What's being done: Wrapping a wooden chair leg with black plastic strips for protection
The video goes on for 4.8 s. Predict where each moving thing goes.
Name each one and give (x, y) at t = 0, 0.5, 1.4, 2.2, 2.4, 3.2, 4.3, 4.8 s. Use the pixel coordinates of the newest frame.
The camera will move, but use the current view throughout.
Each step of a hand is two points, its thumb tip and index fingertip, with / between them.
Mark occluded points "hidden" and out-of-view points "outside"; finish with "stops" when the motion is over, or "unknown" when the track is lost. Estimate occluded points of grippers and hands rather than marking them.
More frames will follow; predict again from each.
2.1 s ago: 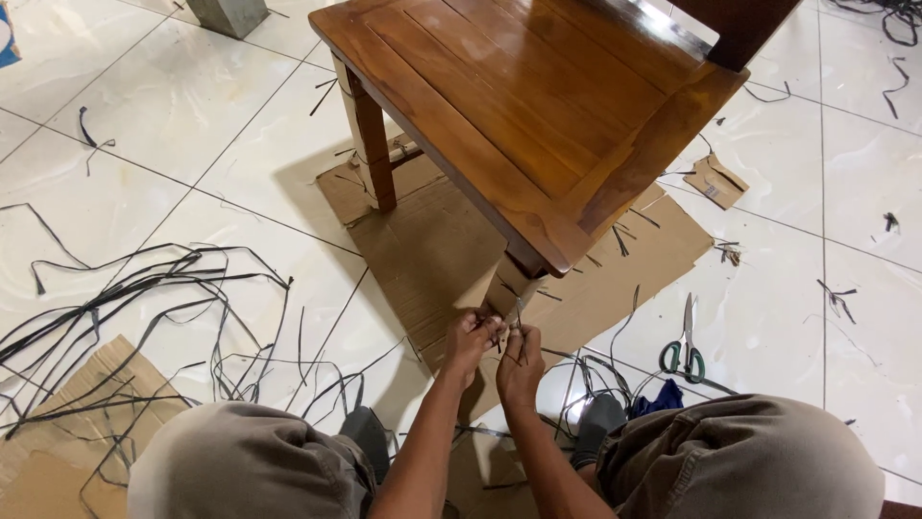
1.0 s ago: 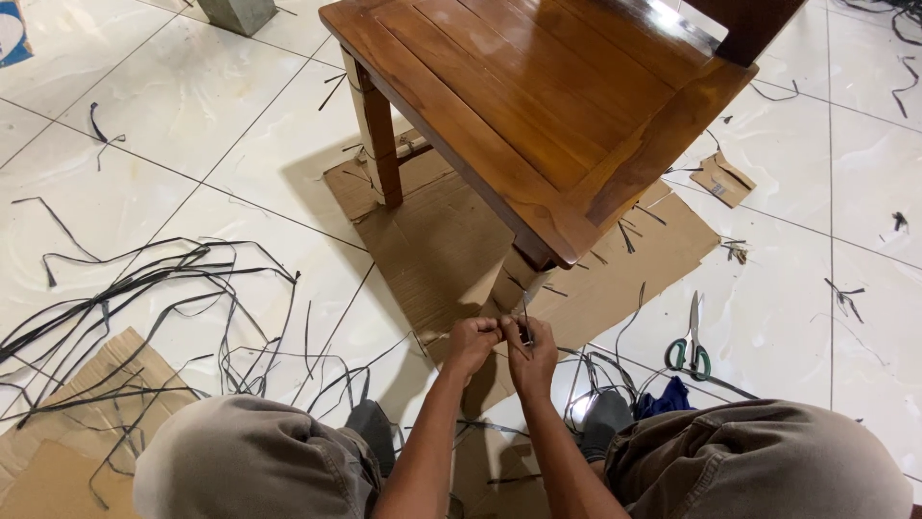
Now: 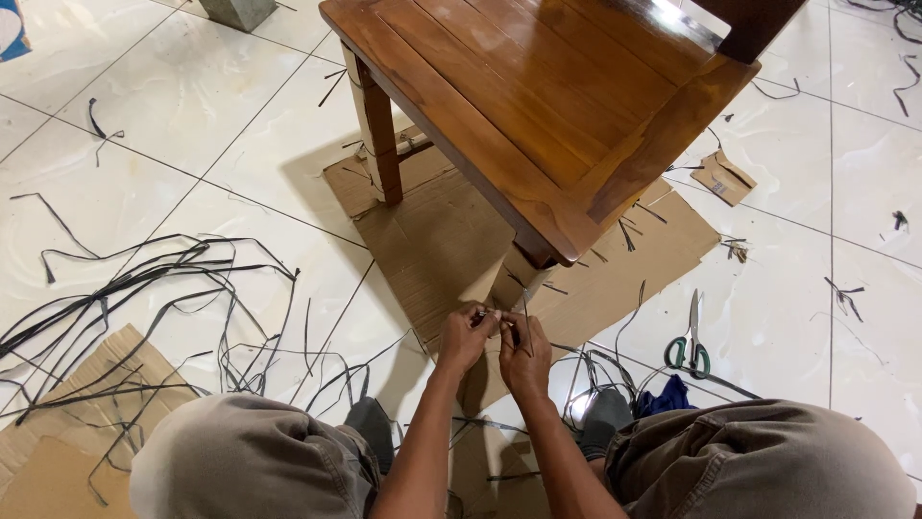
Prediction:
left hand: (496, 314)/(491, 319) (478, 302)/(488, 313) (497, 321)/(497, 312) (503, 330)/(496, 324) (505, 333)/(502, 328) (496, 323)/(495, 323) (485, 299)/(490, 303) (491, 294)/(494, 300)
right hand: (503, 323)/(501, 317) (500, 317)/(502, 323) (505, 320)/(505, 323) (518, 318)/(524, 314) (517, 316)/(525, 319) (516, 314)/(518, 326) (510, 318)/(512, 318) (517, 313)/(510, 315)

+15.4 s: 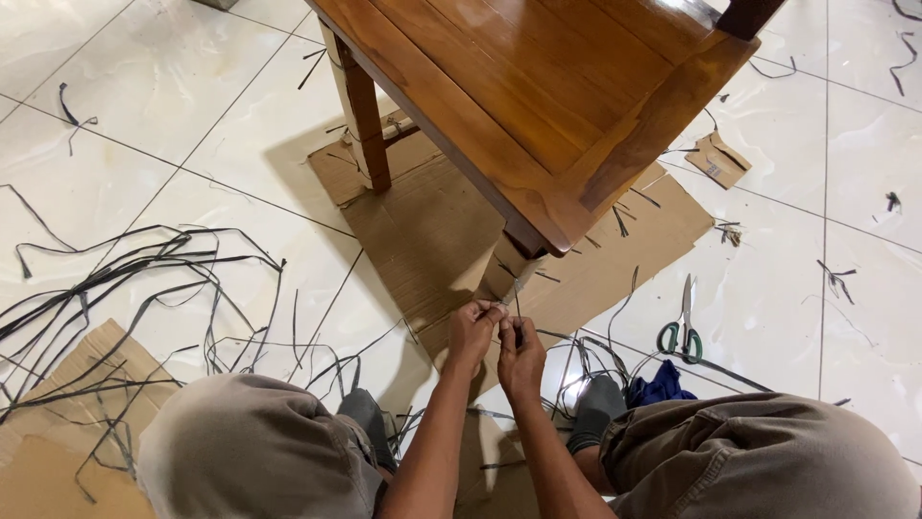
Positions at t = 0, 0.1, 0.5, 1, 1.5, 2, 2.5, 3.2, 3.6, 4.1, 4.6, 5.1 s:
thin black plastic strip: (504, 316) (504, 316) (504, 317) (503, 318) (500, 336) (496, 347) (493, 345) (497, 345) (492, 343) (479, 344) (405, 381) (367, 400)
left hand: (505, 311)/(503, 312) (503, 310)/(501, 311) (502, 310)/(501, 311) (507, 312)/(504, 310) (503, 318)/(502, 318) (479, 366)/(481, 367) (476, 368)/(478, 368) (475, 367)/(478, 368) (476, 367)/(477, 366) (460, 363)/(461, 364) (405, 383)/(405, 380) (360, 406)/(361, 400)
right hand: (506, 322)/(501, 328) (506, 324)/(500, 331) (503, 326)/(499, 334) (504, 325)/(499, 334) (501, 346)/(497, 355) (491, 375)/(493, 388) (494, 393)/(505, 379) (583, 372)/(607, 377) (551, 357)/(564, 346) (484, 364)/(486, 352) (402, 388)/(405, 380) (375, 402)/(378, 398)

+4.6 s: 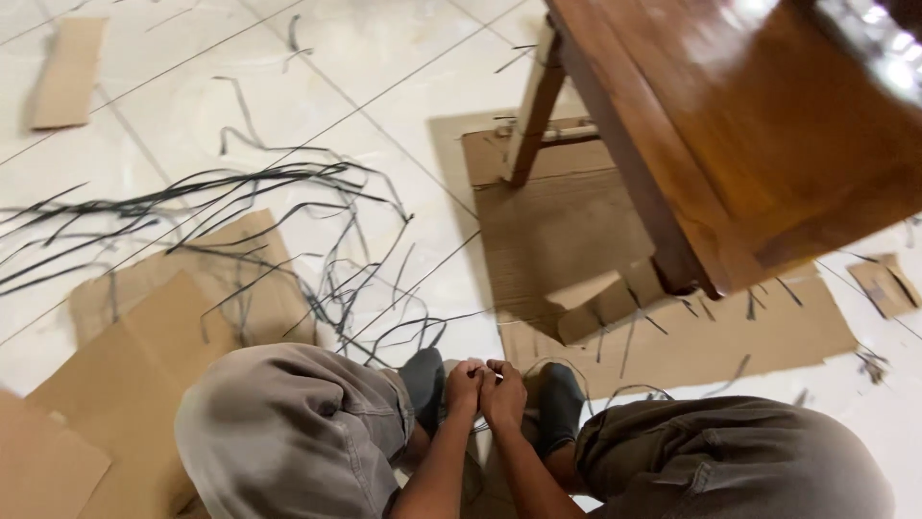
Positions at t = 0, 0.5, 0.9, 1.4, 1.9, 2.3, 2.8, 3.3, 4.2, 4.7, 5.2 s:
thin black plastic strip: (486, 369) (447, 370) (443, 375) (454, 371) (453, 366) (450, 366) (450, 369) (445, 366) (445, 357) hidden hidden
black plastic strip: hidden hidden hidden hidden hidden hidden (361, 346) (374, 309) (376, 302) (408, 289) (443, 293)
left hand: (480, 371)/(480, 369) (439, 372)/(440, 368) (412, 361)/(409, 354) (396, 344)/(393, 336) (393, 295)/(389, 288) (357, 283)/(354, 276) (380, 370)/(364, 355) (377, 314)/(379, 307) (379, 292)/(377, 285) (402, 267)/(400, 264) (415, 256)/(414, 263)
right hand: (489, 372)/(491, 367) (455, 375)/(455, 373) (444, 391)/(445, 381) (452, 388)/(450, 382) (453, 375)/(448, 372) (452, 376)/(448, 373) (450, 380)/(447, 375) (454, 371)/(451, 368) (454, 356)/(451, 352) (416, 307)/(413, 292) (463, 311)/(462, 320)

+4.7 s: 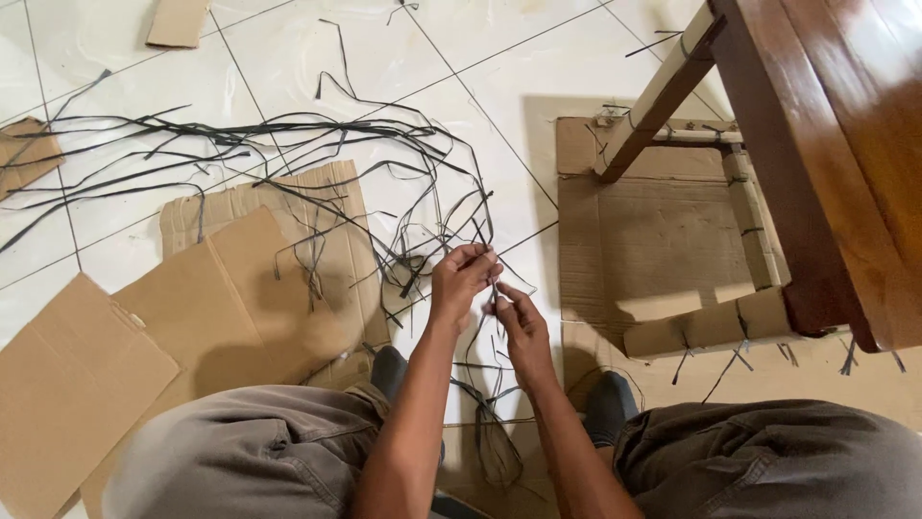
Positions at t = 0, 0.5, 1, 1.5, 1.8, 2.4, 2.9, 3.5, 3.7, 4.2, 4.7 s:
black plastic strip: (493, 280) (527, 290) (587, 318) (637, 359) (645, 377) (655, 361) (656, 356) (647, 368) (642, 368) (649, 368) (641, 370)
left hand: (490, 256)/(487, 252) (504, 246)/(500, 253) (585, 273)/(580, 274) (642, 311)/(636, 311) (655, 322)/(653, 324) (689, 301)/(674, 328) (628, 331)/(631, 329) (628, 357)/(627, 357) (628, 361)/(630, 358) (647, 371)/(636, 368) (634, 373)/(633, 369)
right hand: (502, 300)/(497, 284) (544, 312)/(541, 321) (594, 345)/(589, 359) (651, 401)/(644, 400) (683, 412)/(677, 411) (676, 358)/(672, 360) (685, 362)/(676, 365) (667, 382)/(656, 382) (651, 382)/(647, 382) (643, 398)/(643, 388) (631, 395)/(639, 380)

